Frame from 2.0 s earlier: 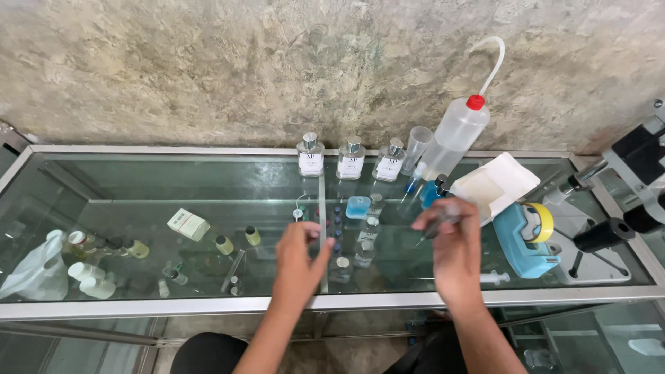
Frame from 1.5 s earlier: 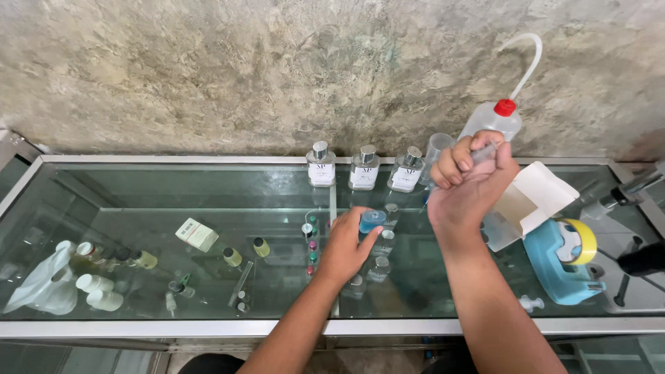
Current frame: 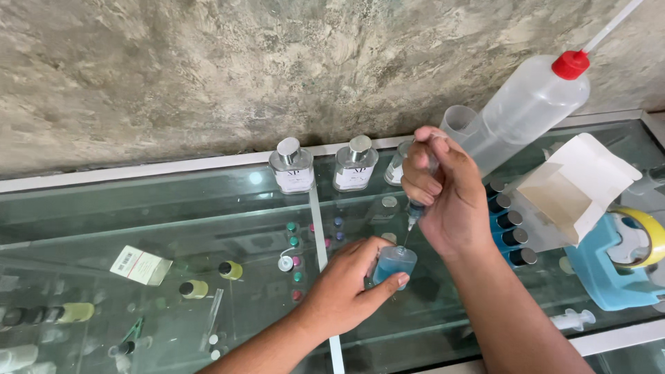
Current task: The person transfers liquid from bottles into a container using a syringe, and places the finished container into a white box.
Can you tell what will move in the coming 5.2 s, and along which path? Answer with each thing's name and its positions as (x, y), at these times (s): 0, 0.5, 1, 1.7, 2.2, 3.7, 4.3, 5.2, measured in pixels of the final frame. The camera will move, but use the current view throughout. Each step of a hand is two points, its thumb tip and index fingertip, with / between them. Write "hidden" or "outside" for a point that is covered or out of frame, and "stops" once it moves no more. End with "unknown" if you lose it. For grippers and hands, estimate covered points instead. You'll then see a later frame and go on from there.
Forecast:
clear syringe with needle: (423, 184) (423, 187) (426, 190) (432, 194) (437, 191) (444, 198) (462, 202) (461, 201)
right hand: (438, 141)/(421, 140) (444, 143)/(406, 128) (447, 140)/(414, 125) (460, 136)/(422, 119) (459, 138)/(425, 123) (515, 121)/(461, 114) (520, 132)/(486, 166) (504, 149)/(476, 137)

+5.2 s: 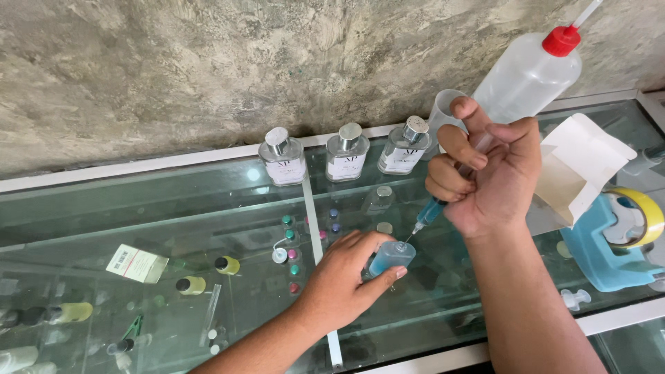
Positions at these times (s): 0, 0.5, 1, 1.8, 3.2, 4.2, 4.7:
clear syringe with needle: (452, 185) (447, 185) (428, 184) (427, 180) (430, 182) (441, 182) (449, 181)
right hand: (494, 129)/(465, 118) (475, 143)/(471, 119) (462, 146)/(441, 112) (448, 117)/(421, 123) (470, 117)/(439, 136) (487, 108)/(456, 125) (520, 101)/(478, 118)

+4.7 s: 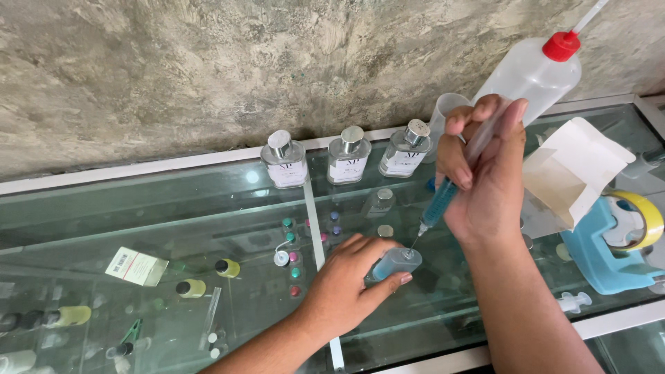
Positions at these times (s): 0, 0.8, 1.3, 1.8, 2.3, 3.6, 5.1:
small glass bottle of blue liquid: (395, 266) (390, 259) (390, 259) (391, 257) stops
clear syringe with needle: (450, 185) (455, 192) (455, 193) (449, 194) (441, 196) (432, 185) (490, 207)
left hand: (408, 277)/(402, 254) (402, 268)/(397, 245) stops
right hand: (521, 106)/(479, 122) (526, 119)/(491, 150) (509, 132)/(491, 141) (489, 144)/(490, 130) (466, 145)/(489, 134) (471, 122)/(434, 130) (548, 126)/(509, 168)

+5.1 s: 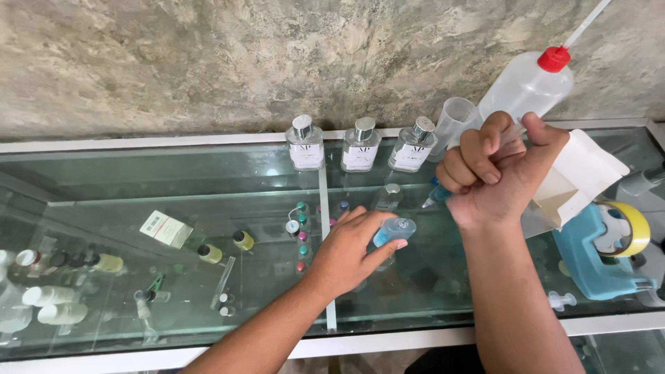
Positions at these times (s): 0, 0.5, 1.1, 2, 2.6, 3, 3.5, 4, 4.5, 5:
small glass bottle of blue liquid: (393, 233) (391, 233) (391, 235) (389, 228) (387, 227) (370, 237) (388, 249) (369, 253) (354, 249) (356, 239)
clear syringe with needle: (463, 173) (455, 177) (526, 201) (532, 288) stops
squeeze wash bottle with red cap: (519, 101) (519, 101) (519, 101) (519, 101) (516, 116) (646, 41) (561, 301) (484, 309) (473, 306) (471, 300)
left hand: (402, 244)/(396, 225) (397, 245)/(393, 219) (400, 249)/(395, 222) (394, 239)/(388, 217) (396, 241)/(387, 217) (384, 251)/(379, 221) (401, 263)/(396, 229) (386, 269)/(380, 228) (372, 265)/(366, 223) (371, 257)/(364, 212)
right hand: (523, 119)/(489, 152) (488, 130)/(483, 130) (595, 186)/(581, 160) (551, 281)/(549, 270) (491, 109)/(553, 73) (611, 37)/outside (572, 295)/(542, 192) (454, 313)/(457, 235) (440, 314)/(449, 235) (434, 310)/(450, 229)

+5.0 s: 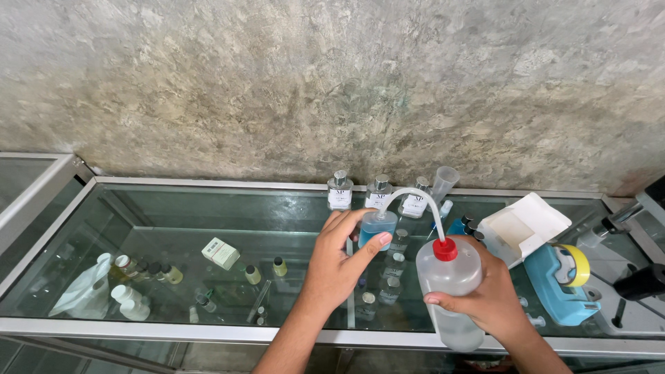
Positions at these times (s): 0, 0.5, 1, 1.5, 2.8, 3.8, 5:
small glass bottle of blue liquid: (377, 230) (378, 225) (378, 223) (381, 223) (384, 226) (382, 249) (340, 285)
squeeze wash bottle with red cap: (451, 292) (448, 291) (447, 290) (449, 291) (454, 295) (505, 239) (480, 186)
left hand: (385, 237)/(382, 217) (387, 230)/(383, 214) (387, 230)/(383, 212) (389, 230)/(385, 211) (394, 232)/(388, 210) (391, 255)/(388, 239) (346, 292)/(347, 277)
right hand: (426, 298)/(438, 248) (425, 294)/(439, 244) (425, 294)/(440, 244) (427, 294)/(441, 244) (432, 298)/(444, 245) (524, 228)/(526, 199) (472, 166)/(513, 150)

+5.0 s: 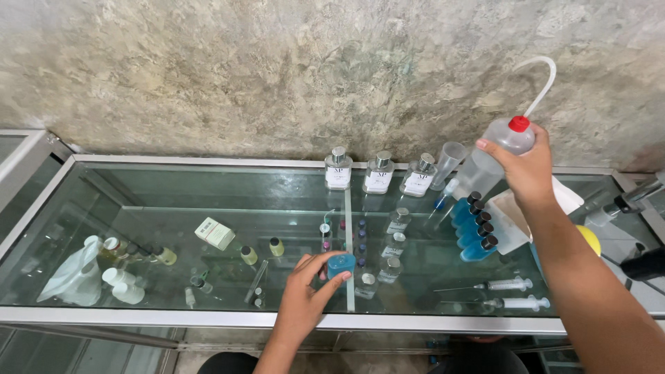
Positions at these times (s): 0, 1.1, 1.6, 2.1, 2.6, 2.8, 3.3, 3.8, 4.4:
small glass bottle of blue liquid: (340, 267) (350, 260) (385, 258) (379, 260) (387, 265) (387, 269) (389, 272) (387, 269) (412, 278)
spray pump cap with dip tube: (325, 229) (404, 248) (441, 249) (393, 251) (394, 252) (396, 253) (398, 254) (395, 254) (427, 260)
left hand: (346, 275)/(347, 258) (355, 269)/(355, 251) (391, 268)/(392, 250) (387, 267)/(389, 248) (389, 273)/(387, 253) (390, 277)/(388, 255) (391, 278)/(390, 257) (389, 274)/(386, 253) (420, 282)/(418, 257)
right hand: (483, 138)/(529, 121) (408, 246)/(405, 240) (442, 241)/(433, 243) (391, 255)/(381, 232) (396, 253)/(386, 241) (393, 254)/(392, 245) (391, 257)/(399, 251) (399, 254)/(394, 250) (428, 262)/(426, 259)

